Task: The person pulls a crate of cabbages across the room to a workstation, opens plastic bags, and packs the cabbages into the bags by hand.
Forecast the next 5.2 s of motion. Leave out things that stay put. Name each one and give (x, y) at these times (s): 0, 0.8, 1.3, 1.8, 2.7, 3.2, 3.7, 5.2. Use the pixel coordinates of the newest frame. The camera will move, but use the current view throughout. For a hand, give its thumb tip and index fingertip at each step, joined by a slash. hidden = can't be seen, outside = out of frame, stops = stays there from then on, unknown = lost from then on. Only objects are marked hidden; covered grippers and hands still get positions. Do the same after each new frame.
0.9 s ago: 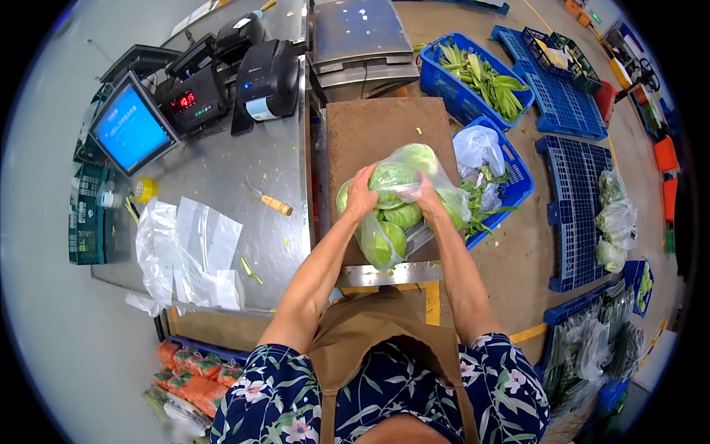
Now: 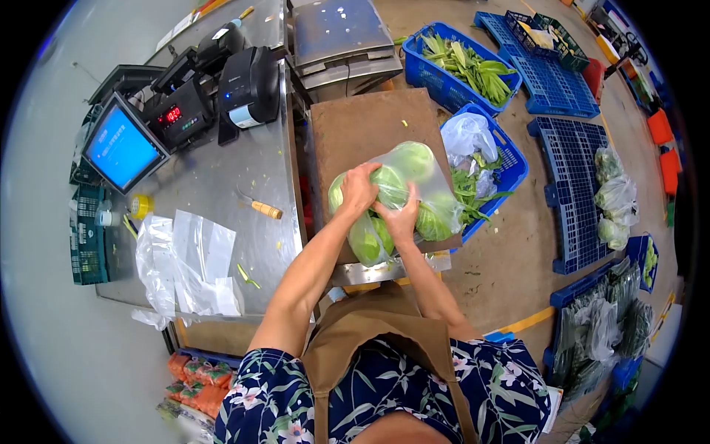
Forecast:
large green cabbage: (387, 186) (423, 246) (422, 239) (423, 241) (396, 268) (338, 283) (317, 281) (271, 283)
clear plastic bag of cabbages: (394, 202) (382, 206) (375, 212) (379, 210) (374, 217) (389, 203) (388, 202) (391, 197)
left hand: (370, 184)/(377, 165) (376, 201)/(378, 178) (370, 218)/(363, 188) (365, 233)/(349, 223) (370, 260)/(383, 248) (305, 289)/(324, 274) (283, 292)/(301, 274) (277, 308)/(248, 289)
right hand: (375, 203)/(407, 183) (443, 262)/(431, 242) (443, 255)/(430, 231) (445, 256)/(430, 237) (417, 276)/(409, 250) (422, 234)/(439, 215) (458, 194)/(457, 189) (456, 211)/(469, 197)

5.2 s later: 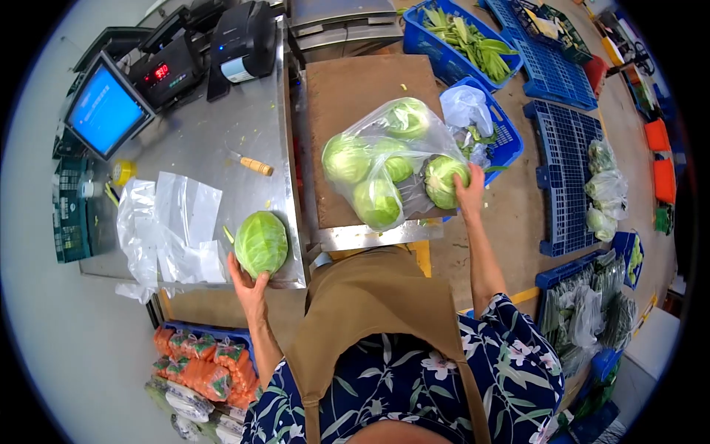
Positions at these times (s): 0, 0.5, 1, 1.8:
left hand: (268, 271)/(235, 252) (245, 273)/(217, 261) (261, 266)/(249, 243) (582, 280)/(584, 264)
right hand: (456, 176)/(471, 164) (472, 185)/(489, 183) (448, 269)/(450, 264) (550, 300)/(550, 297)

